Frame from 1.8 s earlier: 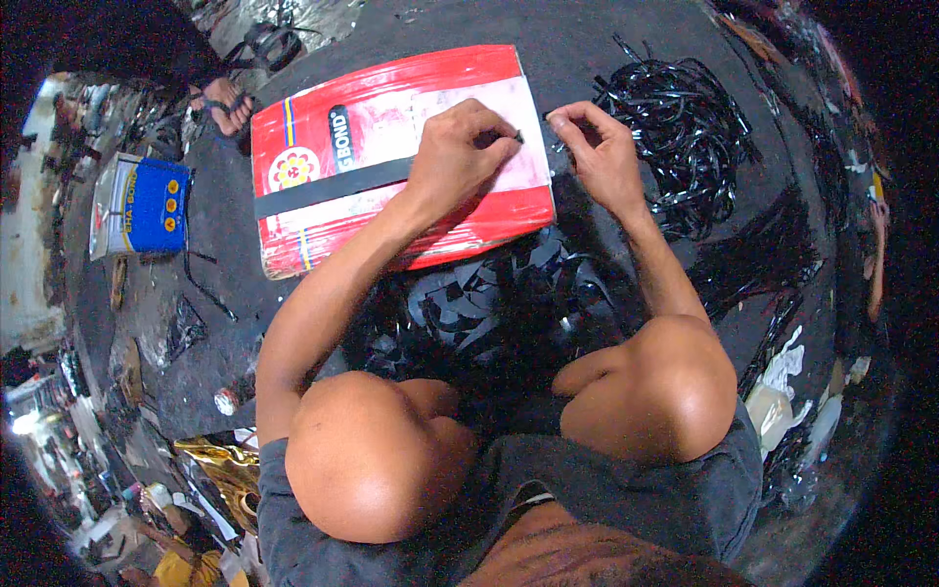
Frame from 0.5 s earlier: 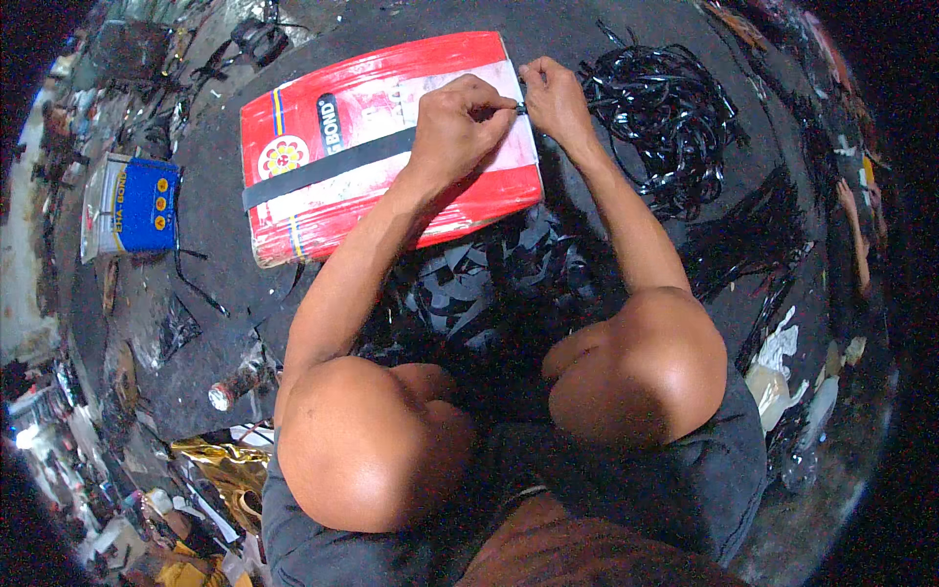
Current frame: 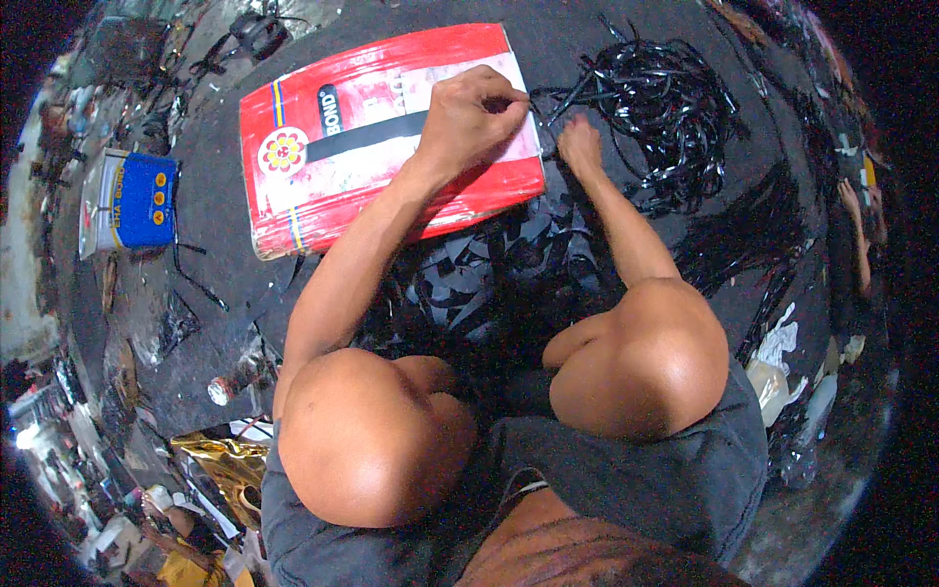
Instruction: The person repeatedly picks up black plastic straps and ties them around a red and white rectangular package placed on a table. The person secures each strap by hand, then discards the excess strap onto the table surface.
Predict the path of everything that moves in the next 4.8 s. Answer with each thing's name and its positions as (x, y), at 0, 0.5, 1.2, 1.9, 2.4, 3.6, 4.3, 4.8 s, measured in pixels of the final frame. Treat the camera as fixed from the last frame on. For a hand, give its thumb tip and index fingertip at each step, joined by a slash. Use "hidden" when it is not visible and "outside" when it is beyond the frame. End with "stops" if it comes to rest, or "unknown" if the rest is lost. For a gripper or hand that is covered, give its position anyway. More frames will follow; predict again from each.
black plastic strap: (411, 125) (402, 132) (541, 131) hidden hidden hidden hidden hidden
black plastic strap: hidden hidden hidden hidden (444, 194) (385, 147) (569, 228) (368, 140)
left hand: (524, 104)/(516, 101) (511, 103)/(507, 100) (514, 125)/(531, 111) (493, 279)/(515, 252) (369, 229)/(363, 149) (274, 214)/(277, 236) (514, 302)/(517, 172) (231, 220)/(230, 228)
right hand: (566, 123)/(572, 123) (523, 58)/(523, 66) (557, 125)/(562, 127) (727, 56)/(727, 57) (489, 232)/(479, 190) (510, 87)/(509, 84) (621, 219)/(601, 174) (542, 79)/(538, 70)

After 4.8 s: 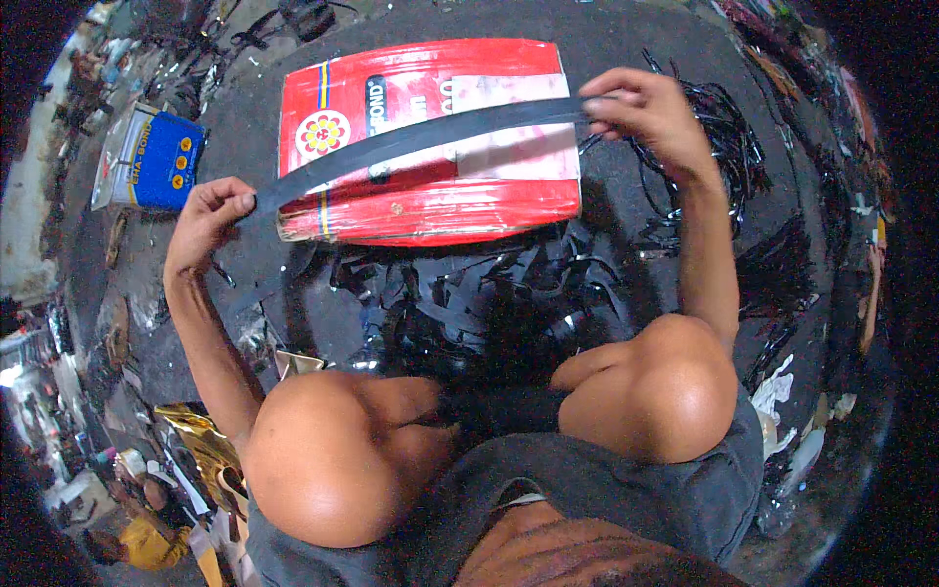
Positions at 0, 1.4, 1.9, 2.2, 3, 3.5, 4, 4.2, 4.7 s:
black plastic strap: (414, 136) (393, 129) (392, 130) (394, 130) (415, 132) (413, 130) (573, 120) (444, 122) (574, 148)
left hand: (257, 194)/(255, 202) (531, 122)/(525, 114) (531, 117)/(525, 111) (531, 118)/(525, 114) (563, 115)/(558, 112) (558, 114)/(553, 112) (567, 114)/(560, 112) (555, 113)/(549, 112) (566, 115)/(562, 112)
right hand: (592, 106)/(588, 97) (553, 128)/(558, 116) (551, 124)/(555, 112) (549, 121)/(556, 112) (584, 112)/(582, 125) (569, 83)/(571, 95) (615, 131)/(618, 138) (570, 69)/(566, 77) (583, 138)/(584, 145)

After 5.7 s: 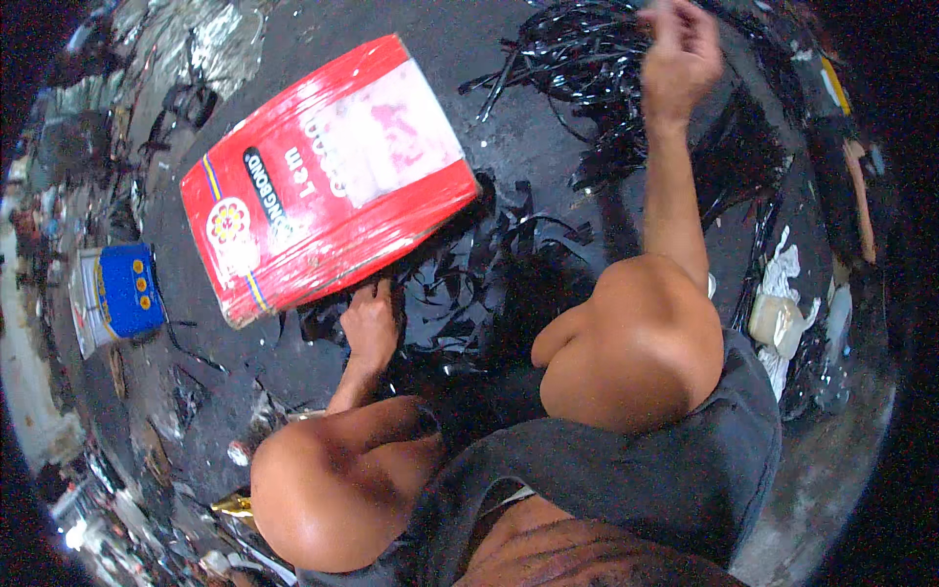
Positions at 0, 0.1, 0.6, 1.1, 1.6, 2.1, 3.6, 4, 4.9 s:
black plastic strap: hidden hidden (380, 263) (299, 180) (287, 209) (291, 199) (295, 196) (305, 192) (457, 95)
left hand: (395, 294)/(389, 280) (409, 293)/(403, 286) (361, 236)/(371, 245) (200, 317)/(209, 320) (376, 127)/(356, 97) (403, 124)/(399, 113) (405, 113)/(399, 110) (430, 103)/(423, 104) (428, 100)/(425, 98)
right hand: (662, 11)/(665, 8) (562, 50)/(554, 34) (413, 266)/(374, 239) (460, 54)/(457, 47) (409, 118)/(406, 97) (421, 117)/(420, 101) (424, 87)/(442, 93) (450, 73)/(449, 94) (514, 82)/(520, 84)

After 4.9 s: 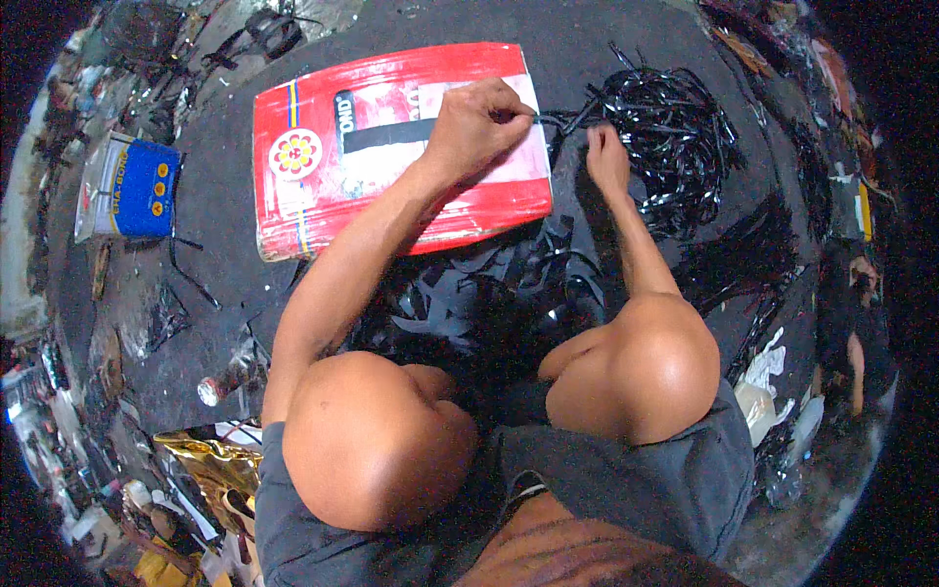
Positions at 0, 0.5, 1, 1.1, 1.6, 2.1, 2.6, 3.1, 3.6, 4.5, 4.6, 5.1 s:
black plastic strap: (537, 117) (538, 116) (536, 143) (539, 146) (589, 174) hidden hidden hidden hidden hidden hidden hidden
black plastic strap: hidden hidden hidden hidden hidden (484, 238) (460, 121) (365, 151) (358, 145) (345, 143) (346, 143) (358, 143)
left hand: (522, 113)/(520, 111) (521, 116)/(517, 112) (513, 129)/(529, 116) (509, 133)/(532, 118) (508, 318)/(520, 293) (482, 240)/(521, 189) (323, 259)/(312, 204) (325, 107)/(314, 64) (489, 121)/(485, 109) (494, 122)/(491, 111) (489, 120)/(485, 111) (486, 114)/(480, 111)
right hand: (585, 124)/(588, 127) (543, 116)/(542, 122) (549, 144)/(554, 144) (554, 146)/(560, 142) (635, 120)/(637, 117) (508, 283)/(481, 196) (634, 71)/(618, 65) (488, 123)/(490, 103) (509, 120)/(513, 103) (514, 121)/(516, 106) (511, 120)/(514, 105) (511, 106)/(524, 100)

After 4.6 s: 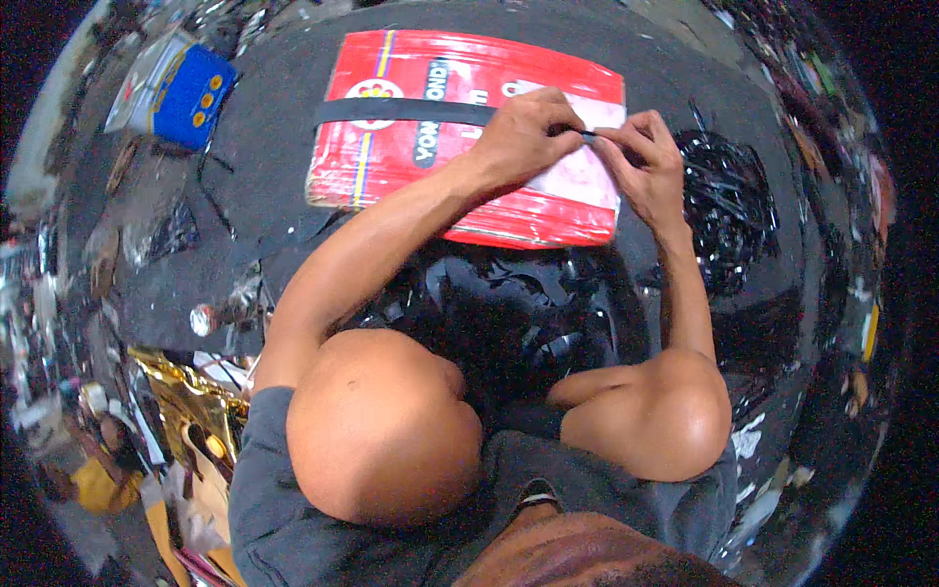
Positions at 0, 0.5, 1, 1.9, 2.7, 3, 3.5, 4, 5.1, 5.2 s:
black plastic strap: (433, 110) (444, 114) (465, 122) (614, 148) (607, 176) (610, 175) (650, 217) hidden hidden hidden
black plastic strap: hidden hidden hidden hidden hidden hidden hidden (554, 299) (509, 90) (466, 63)
left hand: (579, 138)/(578, 128) (577, 131)/(572, 127) (614, 143)/(609, 138) (614, 148)/(609, 143) (611, 151)/(609, 144) (602, 162)/(621, 154) (569, 321)/(593, 315) (541, 332)/(574, 306) outside outside
right hand: (600, 146)/(607, 134) (600, 132)/(613, 131) (637, 135)/(627, 150) (640, 178)/(644, 183) (609, 174)/(608, 181) (611, 172)/(614, 177) (700, 171)/(702, 174) (608, 311)/(603, 289) (568, 225)/(573, 166) (592, 183)/(607, 150)

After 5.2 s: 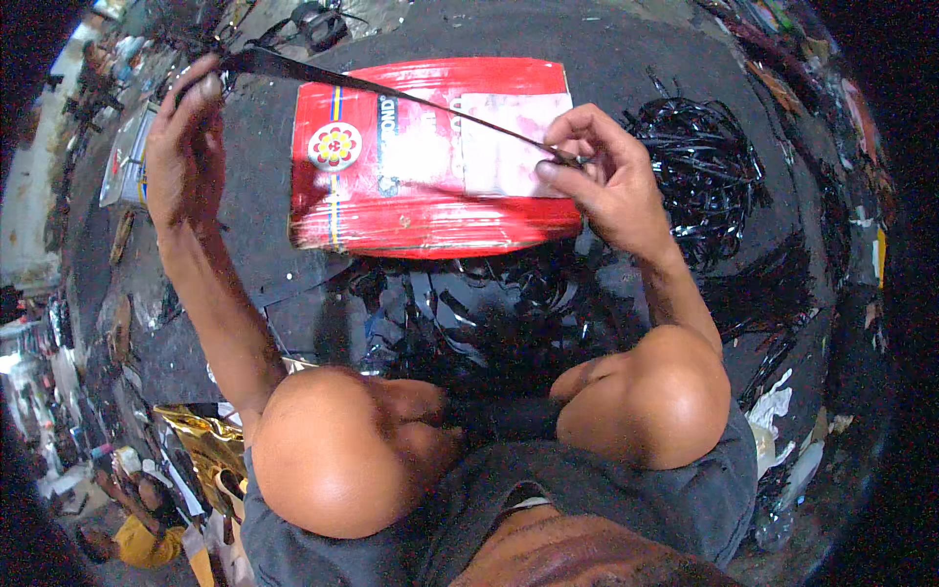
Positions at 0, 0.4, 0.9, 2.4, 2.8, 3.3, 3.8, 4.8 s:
black plastic strap: (396, 95) (400, 142) (403, 141) (424, 133) (428, 133) (464, 130) (575, 135) (594, 207)
left hand: (204, 68)/(213, 57) (254, 146)/(239, 131) (540, 138)/(538, 118) (554, 132)/(551, 128) (563, 132)/(560, 128) (566, 133)/(561, 128) (563, 131)/(563, 126) (570, 222)/(587, 210)
right hand: (542, 177)/(550, 143) (532, 140)/(538, 128) (551, 134)/(558, 117) (573, 119)/(574, 138) (571, 85)/(579, 95) (616, 179)/(619, 186) (584, 107)/(579, 120) (613, 178)/(615, 178)

